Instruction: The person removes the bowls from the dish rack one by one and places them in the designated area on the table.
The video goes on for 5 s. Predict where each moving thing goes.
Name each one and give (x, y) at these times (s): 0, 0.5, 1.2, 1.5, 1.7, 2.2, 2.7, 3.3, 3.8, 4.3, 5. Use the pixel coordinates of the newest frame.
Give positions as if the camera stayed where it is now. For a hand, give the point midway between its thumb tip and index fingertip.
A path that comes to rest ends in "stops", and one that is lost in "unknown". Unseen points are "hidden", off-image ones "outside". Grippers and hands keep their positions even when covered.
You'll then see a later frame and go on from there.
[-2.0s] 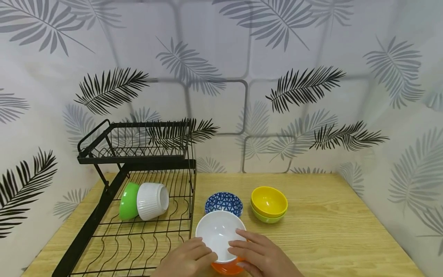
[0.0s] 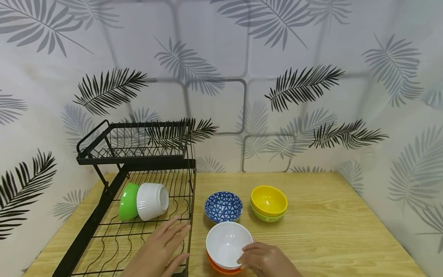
left hand: (195, 231) (192, 232) (177, 213) (162, 197) (158, 190) (145, 182) (134, 187) (135, 196) (133, 197) (131, 197) (130, 194)
right hand: (240, 254) (239, 257) (234, 254) (237, 251) (240, 247) (241, 244) (240, 245) (241, 246) (242, 245) stops

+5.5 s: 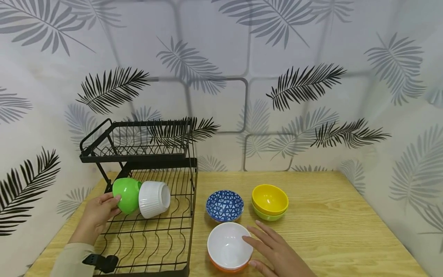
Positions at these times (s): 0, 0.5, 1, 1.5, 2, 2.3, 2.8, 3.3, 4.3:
bright green bowl: (127, 195) (123, 192) (119, 189) (114, 190) (135, 191) (151, 194) (176, 204) (194, 215) (224, 228)
left hand: (128, 191) (123, 187) (119, 184) (113, 185) (133, 193) (145, 202) (171, 215) (185, 230) (212, 239)
right hand: (244, 241) (245, 241) (245, 241) (245, 240) (244, 240) (244, 240) (245, 241) (243, 240) (248, 232)

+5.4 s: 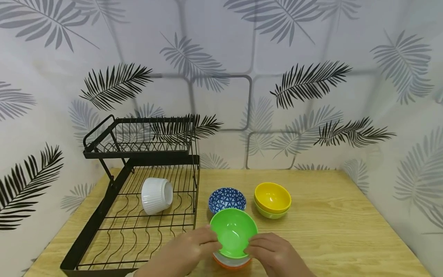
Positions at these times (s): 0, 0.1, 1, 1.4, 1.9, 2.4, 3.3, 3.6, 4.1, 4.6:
left hand: (219, 241) (217, 239) (196, 211) (194, 209) (178, 192) (163, 176) (156, 182) (155, 186) (156, 191) (156, 193)
right hand: (245, 244) (245, 244) (246, 248) (243, 250) (243, 246) (247, 245) (251, 243) (253, 242) stops

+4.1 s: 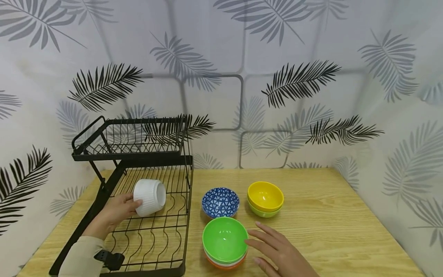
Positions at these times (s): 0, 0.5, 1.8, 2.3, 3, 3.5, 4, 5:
white ribbed bowl with dark rim: (149, 197) (149, 198) (148, 194) (150, 191) (156, 196) (164, 200) (175, 205) (208, 213)
left hand: (149, 193) (149, 194) (146, 192) (147, 188) (152, 193) (159, 200) (168, 206) (196, 222)

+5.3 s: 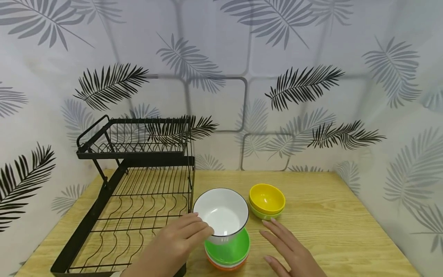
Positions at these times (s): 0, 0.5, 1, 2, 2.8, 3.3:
white ribbed bowl with dark rim: (221, 215) (239, 226) (255, 233) (267, 233) (280, 236) (276, 239)
left hand: (207, 226) (228, 236) (247, 246) (248, 242) (221, 226) (216, 229)
right hand: (259, 235) (261, 231) (259, 241) (269, 251) (278, 248) (275, 248)

